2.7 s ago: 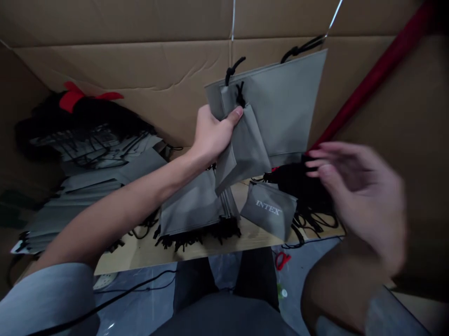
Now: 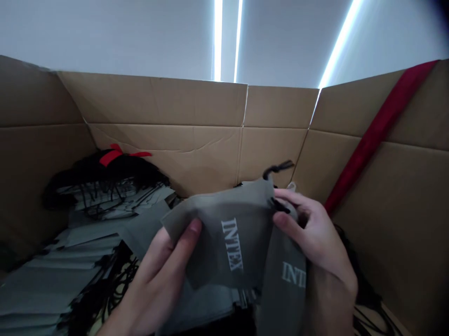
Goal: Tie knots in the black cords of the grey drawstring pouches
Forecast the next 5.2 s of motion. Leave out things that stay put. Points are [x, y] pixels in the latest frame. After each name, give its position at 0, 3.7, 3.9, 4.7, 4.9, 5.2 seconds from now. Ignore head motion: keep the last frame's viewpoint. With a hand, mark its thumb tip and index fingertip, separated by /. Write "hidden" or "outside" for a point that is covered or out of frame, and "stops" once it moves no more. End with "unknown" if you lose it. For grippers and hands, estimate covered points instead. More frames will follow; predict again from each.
bunch of grey drawstring pouches: [223, 238] [190, 301] [191, 316] outside outside outside
grey INTEX drawstring pouch: [286, 275] outside outside outside outside outside
left hand: [195, 223]/[201, 210] [209, 259]/[207, 259] [214, 263]/[211, 260] outside outside [235, 331]/outside
right hand: [266, 210]/[269, 204] outside outside outside outside [256, 325]/outside

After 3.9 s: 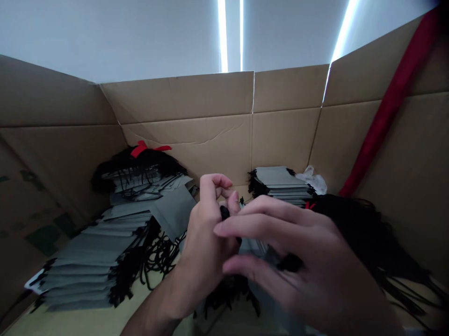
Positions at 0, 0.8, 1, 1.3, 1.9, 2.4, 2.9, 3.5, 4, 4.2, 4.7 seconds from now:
bunch of grey drawstring pouches: [219, 226] [251, 312] [266, 311] [271, 304] [250, 294] [249, 300] [247, 305] [238, 304] [238, 301] [237, 297] [232, 295]
grey INTEX drawstring pouch: [274, 303] [326, 318] [334, 320] [336, 247] [316, 226] [306, 229] [302, 232] [295, 231] [290, 233] [287, 234] [289, 228]
left hand: [234, 200]/[232, 193] [260, 237]/[250, 236] [262, 233]/[255, 231] [258, 231]/[264, 225] [248, 218]/[262, 220] [243, 234]/[255, 241] [240, 247]/[251, 249] [246, 233]/[226, 250] [241, 236]/[235, 258] [244, 232]/[225, 257] [239, 233]/[214, 243]
right hand: [225, 253]/[220, 238] [263, 242]/[303, 248] [266, 249]/[294, 258] [276, 223]/[271, 230] [269, 222]/[266, 222] [267, 228]/[261, 231] [270, 233]/[259, 233] [261, 235]/[253, 233] [262, 226]/[254, 232] [260, 229]/[254, 235] [258, 228]/[251, 230]

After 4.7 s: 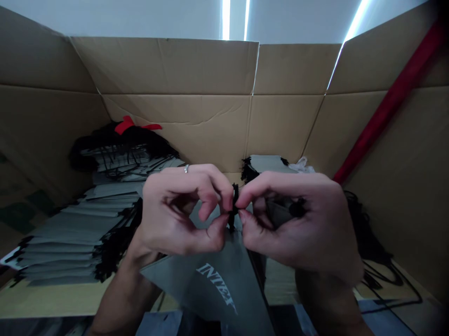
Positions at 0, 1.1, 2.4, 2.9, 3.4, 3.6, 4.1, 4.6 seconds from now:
bunch of grey drawstring pouches: [214, 278] [228, 277] [225, 286] [227, 274] [233, 272] [234, 276] [228, 274] [228, 264]
grey INTEX drawstring pouch: [279, 215] [286, 217] [290, 220] [291, 213] hidden hidden hidden hidden
left hand: [227, 217]/[199, 227] [240, 215]/[220, 240] [230, 222]/[216, 252] [235, 214]/[221, 236] unknown
right hand: [247, 214]/[240, 215] [254, 210]/[247, 214] [257, 219]/[249, 226] [257, 210]/[252, 213] [258, 209]/[249, 218] [258, 217]/[256, 230] [261, 211]/[264, 219] [262, 204]/[265, 217]

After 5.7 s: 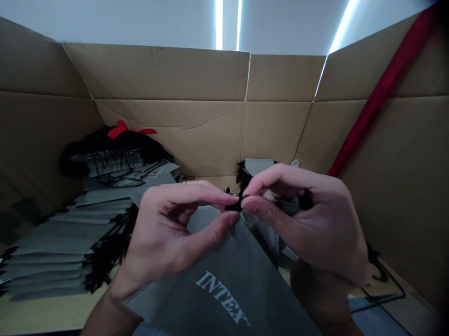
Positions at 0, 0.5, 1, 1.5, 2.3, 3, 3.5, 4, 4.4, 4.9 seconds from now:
bunch of grey drawstring pouches: [221, 285] [220, 271] [225, 272] [222, 278] [224, 285] [198, 284] [194, 288] [187, 284] [181, 286] [189, 280]
grey INTEX drawstring pouch: [274, 238] [277, 232] [281, 226] [284, 220] [269, 286] [272, 290] [267, 284] [249, 280] [231, 282] [245, 286]
left hand: [236, 217]/[246, 206] [239, 212]/[250, 203] [230, 216]/[237, 216] [235, 217]/[219, 220] [251, 237]/[247, 235] [217, 226]/[228, 212] [222, 217]/[229, 210] [229, 202]/[223, 232] [218, 196]/[208, 229] [219, 200]/[206, 234]
right hand: [233, 204]/[252, 208] [247, 206]/[245, 212] [247, 209]/[247, 212] [246, 216]/[249, 220] [231, 247]/[235, 230] [231, 249]/[247, 211] [228, 218]/[250, 207] [228, 210]/[243, 196] [224, 216]/[239, 197] [230, 217]/[237, 192]

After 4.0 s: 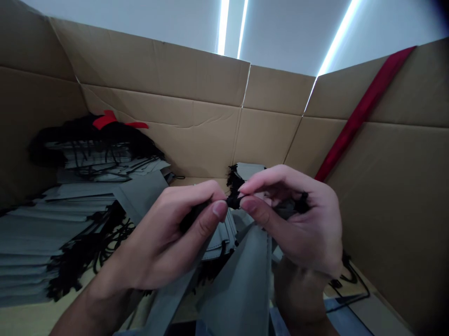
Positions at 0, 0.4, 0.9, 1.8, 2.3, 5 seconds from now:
bunch of grey drawstring pouches: [179, 285] [174, 287] [182, 280] [213, 238] [213, 240] [205, 284]
grey INTEX drawstring pouch: [242, 280] [225, 281] [238, 285] [258, 285] [261, 287] [267, 294]
left hand: [225, 203]/[217, 233] [215, 196]/[202, 229] [216, 200]/[200, 234] [216, 220]/[220, 236] [215, 220]/[219, 238] unknown
right hand: [223, 211]/[239, 198] [219, 216]/[237, 198] [225, 217]/[235, 193] [223, 224]/[236, 223] [223, 230]/[237, 223] [222, 244]/[252, 230]

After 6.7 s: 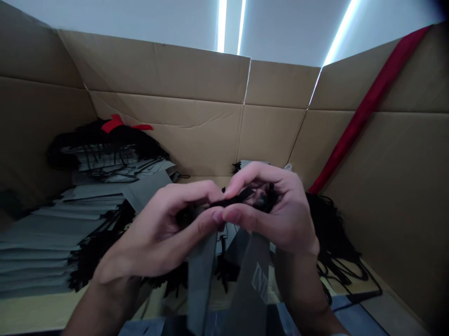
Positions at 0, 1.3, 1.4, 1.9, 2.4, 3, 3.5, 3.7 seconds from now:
bunch of grey drawstring pouches: [200, 271] [175, 257] [176, 259] [178, 261] [176, 259] [177, 264] [174, 267] [174, 267]
grey INTEX drawstring pouch: [253, 280] [260, 271] [261, 268] [274, 259] [245, 254] [243, 255] [242, 259] [242, 259]
left hand: [228, 208]/[216, 227] [221, 194]/[229, 192] [219, 193]/[226, 194] [218, 194]/[221, 202] [218, 197]/[222, 201] [220, 201]/[228, 210] stops
right hand: [210, 248]/[229, 203] [227, 204]/[233, 187] [231, 195]/[235, 187] [252, 181]/[259, 199] [232, 213]/[255, 199] [223, 225]/[243, 209] [223, 229]/[240, 210] [223, 232]/[244, 212]

